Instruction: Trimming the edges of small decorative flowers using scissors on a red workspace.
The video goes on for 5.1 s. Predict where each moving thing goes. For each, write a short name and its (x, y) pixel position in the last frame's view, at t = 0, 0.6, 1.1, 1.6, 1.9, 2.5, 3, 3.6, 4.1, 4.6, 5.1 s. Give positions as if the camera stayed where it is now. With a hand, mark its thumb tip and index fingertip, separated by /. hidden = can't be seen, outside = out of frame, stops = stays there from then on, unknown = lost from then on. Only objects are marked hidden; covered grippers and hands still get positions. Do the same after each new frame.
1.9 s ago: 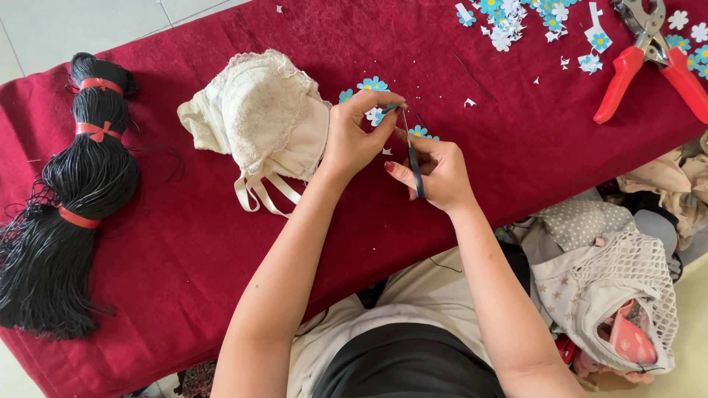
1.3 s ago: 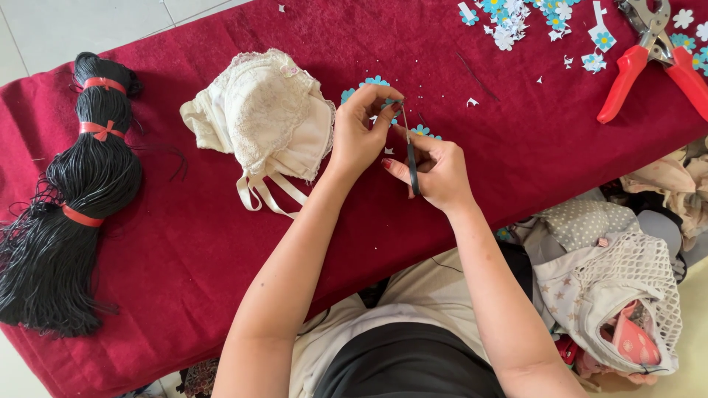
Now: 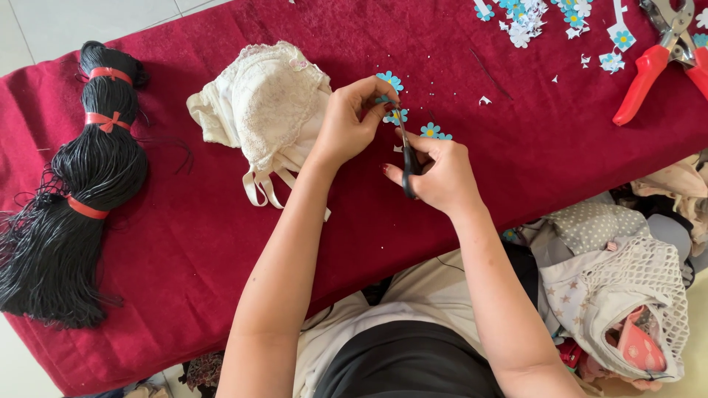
small black-handled scissors: (407, 156) (405, 149) (405, 150) (404, 140) (408, 144) (416, 143) (410, 143) stops
blue flower cutout with white back: (387, 101) (391, 94) stops
left hand: (391, 99)/(398, 97) (396, 96)/(397, 91) (395, 94)/(396, 88) (392, 93)/(393, 86) (392, 95)/(395, 88) (395, 94)/(397, 88) (391, 87)/(390, 76) (391, 87)/(390, 78) (395, 88)/(396, 82) stops
right hand: (387, 170)/(396, 133) (379, 161)/(389, 126) (376, 154)/(379, 127) (386, 146)/(374, 129) (380, 158)/(392, 145) (385, 158)/(391, 136) (381, 153)/(387, 119) stops

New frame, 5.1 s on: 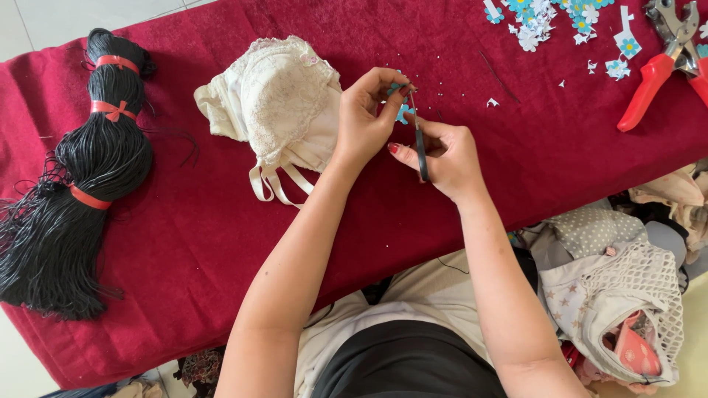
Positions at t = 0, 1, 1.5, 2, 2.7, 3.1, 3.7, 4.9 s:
left hand: (403, 90)/(407, 83) (405, 86)/(408, 80) (402, 86)/(396, 62) (401, 89)/(400, 61) (397, 92)/(408, 74) (398, 94)/(407, 73) (395, 94)/(406, 74) (406, 90)/(398, 62)
right hand: (390, 149)/(395, 122) (389, 140)/(395, 116) (383, 142)/(393, 118) (396, 152)/(424, 153) (397, 136)/(407, 152) (394, 153)/(426, 156) (413, 125)/(389, 131) (397, 153)/(433, 160)

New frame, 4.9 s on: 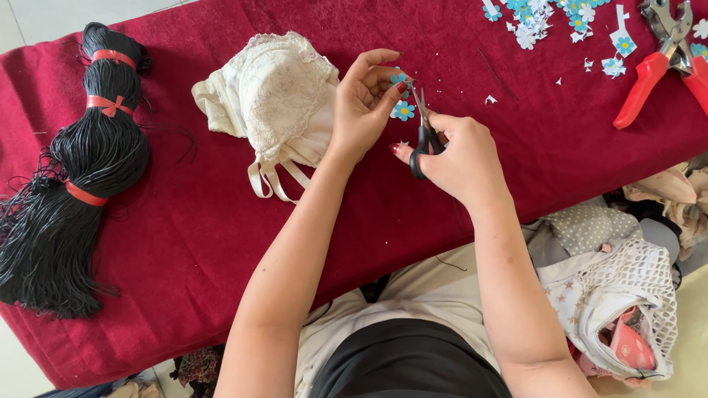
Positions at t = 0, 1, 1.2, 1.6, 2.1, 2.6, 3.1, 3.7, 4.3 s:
small black-handled scissors: (425, 133) (437, 138) (452, 124) (466, 107) (466, 112) (490, 110) (521, 110) (520, 111) (426, 128)
blue flower cutout with white back: (400, 81) (401, 86) (405, 90) (415, 105) (420, 112) (441, 99) (472, 78) stops
blue flower cutout with yellow center: (404, 111) (404, 111) (404, 111) (404, 111) (404, 111) (404, 111) (404, 111) (395, 98) (402, 77)
left hand: (406, 86)/(398, 59) (403, 88)/(403, 60) (408, 91)/(403, 60) (416, 107)/(420, 78) (419, 114)/(426, 86) (397, 94)/(411, 86) (398, 106)/(407, 100) (398, 97)/(404, 93) (395, 78)/(400, 65)
right hand: (396, 149)/(432, 157) (408, 155)/(427, 122) (418, 133)/(434, 97) (429, 117)/(446, 95) (430, 120)/(451, 106) (457, 104)/(480, 102) (495, 91)/(526, 90) (492, 105)/(527, 90) (410, 142)/(419, 108)

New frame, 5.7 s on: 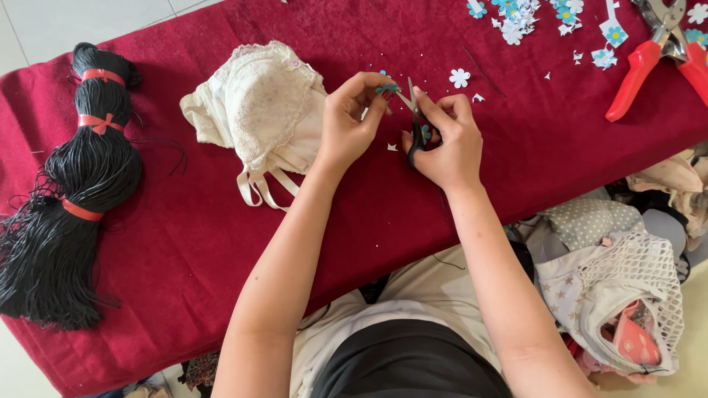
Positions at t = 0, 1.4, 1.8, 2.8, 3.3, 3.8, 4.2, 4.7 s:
small black-handled scissors: (417, 122) (417, 118) (416, 118) (453, 111) (450, 111) stops
blue flower cutout with yellow center: (387, 88) (368, 81) (376, 82) (404, 111) stops
blue flower cutout with yellow center: (382, 76) (382, 76) (382, 76) (382, 76) (381, 86) (385, 95) stops
left hand: (384, 95)/(392, 86) (369, 82)/(376, 74) (377, 81)/(381, 79) (381, 101)/(392, 76) (375, 104)/(390, 90) (373, 90)/(387, 81) (380, 87)/(392, 82) (386, 93)/(386, 54)
right hand: (409, 136)/(414, 91) (408, 136)/(419, 90) (407, 136)/(419, 90) (424, 113)/(446, 85) (422, 117)/(442, 86) stops

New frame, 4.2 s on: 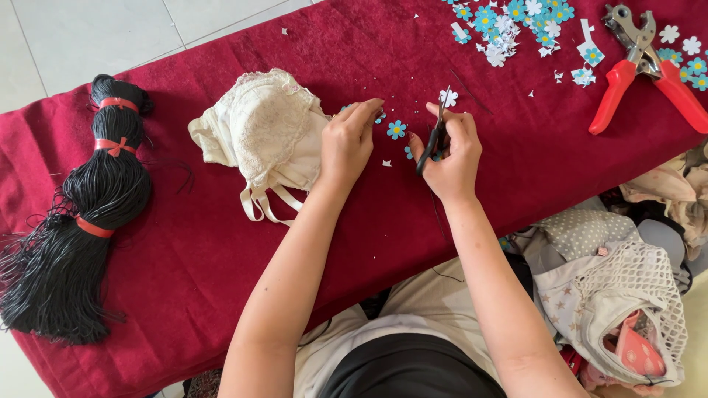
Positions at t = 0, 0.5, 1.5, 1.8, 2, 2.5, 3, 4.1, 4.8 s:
small black-handled scissors: (437, 129) (436, 132) (413, 139) stops
left hand: (373, 109)/(384, 103) (379, 113)/(376, 78) (378, 105)/(376, 98) (383, 106)/(381, 99) (384, 107)/(383, 99) (385, 110)/(386, 103) (382, 113)/(389, 109) (379, 113)/(393, 117) (379, 110)/(385, 101)
right hand: (414, 135)/(430, 106) (414, 136)/(429, 106) (401, 157)/(409, 126) (400, 158)/(409, 122) (402, 157)/(410, 121) (403, 157)/(410, 118) (402, 156)/(410, 117) (396, 158)/(412, 113) (398, 154)/(415, 111)

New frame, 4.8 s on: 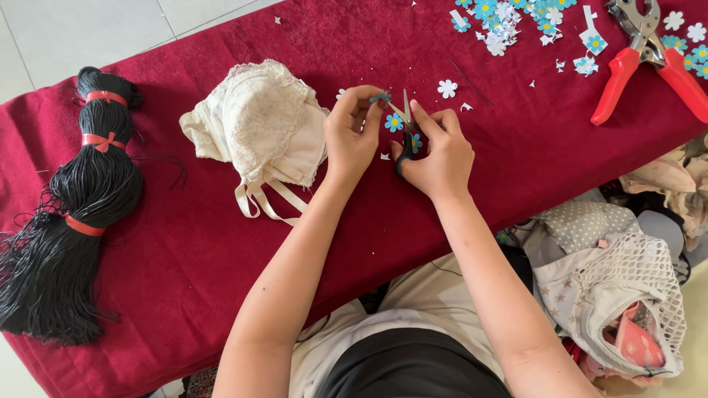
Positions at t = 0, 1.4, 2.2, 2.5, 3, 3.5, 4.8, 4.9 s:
blue flower cutout with yellow center: (379, 98) (379, 99) (382, 109) (383, 113) (388, 114) (393, 119) (379, 110) (380, 109)
left hand: (376, 103)/(382, 93) (374, 100)/(375, 95) (377, 112)/(383, 110) (376, 115)/(386, 116) (378, 117)/(392, 117) (384, 117)/(395, 121) (381, 114)/(385, 111) (381, 114)/(385, 111)

